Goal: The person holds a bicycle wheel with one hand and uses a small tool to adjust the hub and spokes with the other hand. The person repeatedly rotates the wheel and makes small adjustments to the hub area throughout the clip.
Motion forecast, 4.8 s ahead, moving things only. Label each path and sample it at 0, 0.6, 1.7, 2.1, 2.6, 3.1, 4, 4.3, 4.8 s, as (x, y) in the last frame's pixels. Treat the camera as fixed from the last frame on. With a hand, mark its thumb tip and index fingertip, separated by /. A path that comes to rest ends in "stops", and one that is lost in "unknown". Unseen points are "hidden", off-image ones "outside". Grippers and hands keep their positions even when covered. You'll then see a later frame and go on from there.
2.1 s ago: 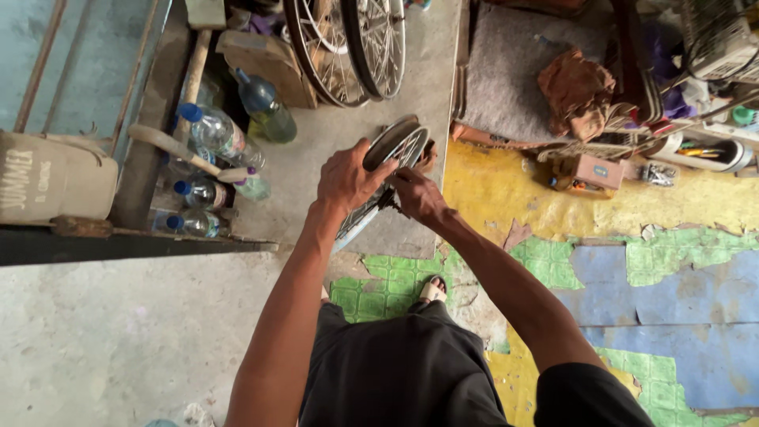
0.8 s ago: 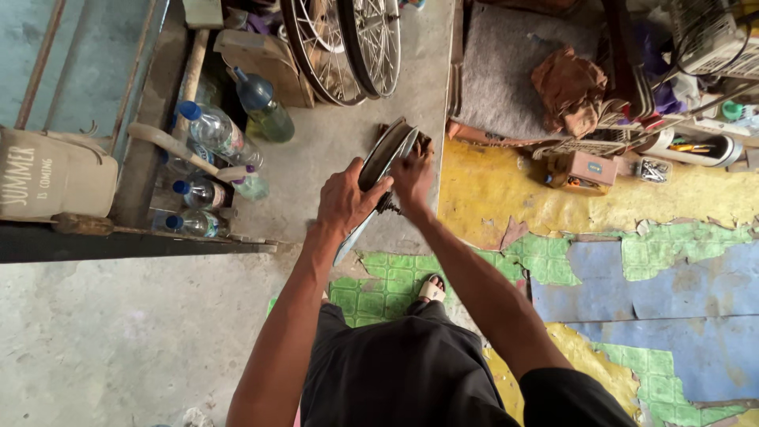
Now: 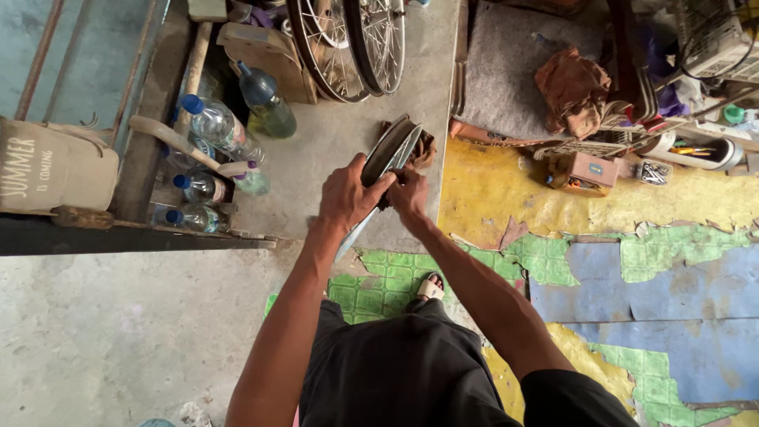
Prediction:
small spoked bicycle wheel with light blue rim: (377, 187) (376, 188) (367, 193) (359, 187) (352, 175) (351, 176) (361, 182) stops
small hand tool: (398, 174) (415, 140) (387, 171) (372, 155) (358, 166) (350, 172) (378, 157) (371, 168) (375, 151)
left hand: (395, 177)/(369, 170) (392, 180)/(366, 176) (371, 183)/(347, 182) (365, 191)/(342, 188) (341, 135)/(335, 146) (337, 133)/(330, 146) (354, 145)/(345, 155) stops
right hand: (394, 161)/(396, 150) (402, 143)/(399, 153) (377, 169)/(381, 169) (370, 151)/(370, 148) (355, 171)/(357, 168) (347, 170)/(349, 166) (371, 159)/(372, 159) (367, 163)/(369, 161) (368, 155)/(370, 155)

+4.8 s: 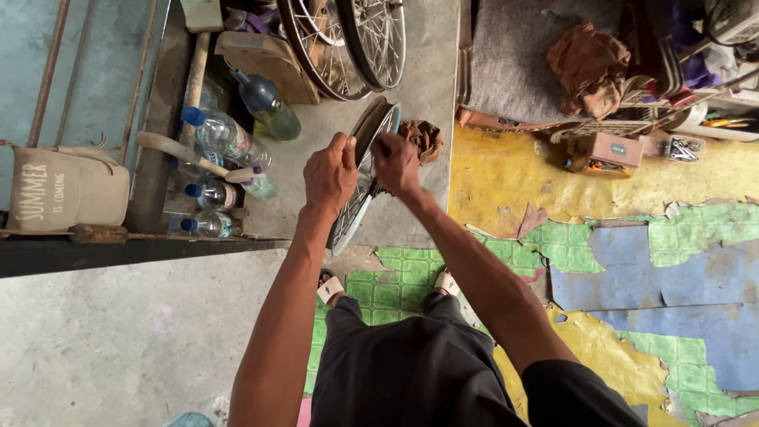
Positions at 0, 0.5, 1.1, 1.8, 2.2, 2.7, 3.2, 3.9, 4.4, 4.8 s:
small spoked bicycle wheel with light blue rim: (362, 178) (362, 177) (367, 177) (365, 178) (364, 176) (365, 175) (363, 177) (361, 175) (344, 175) (337, 173)
small hand tool: (381, 147) (371, 163) (385, 149) (378, 153) (374, 160) (385, 162) (365, 173) (362, 170) (355, 175) (348, 170)
left hand: (353, 141)/(346, 152) (349, 138)/(342, 149) (357, 137)/(350, 147) (356, 137)/(349, 148) (354, 136)/(346, 149) (354, 136)/(347, 148) (352, 139)/(346, 151) (347, 135)/(342, 149) (314, 139)/(310, 154) (303, 139)/(304, 151)
right hand: (374, 151)/(376, 152) (371, 156)/(372, 152) (379, 146)/(380, 147) (377, 154)/(380, 158) (375, 159)/(377, 165) (386, 164)/(381, 164) (363, 173)/(362, 163) (361, 170)/(362, 162) (354, 179)/(353, 169) (348, 176)/(347, 164)

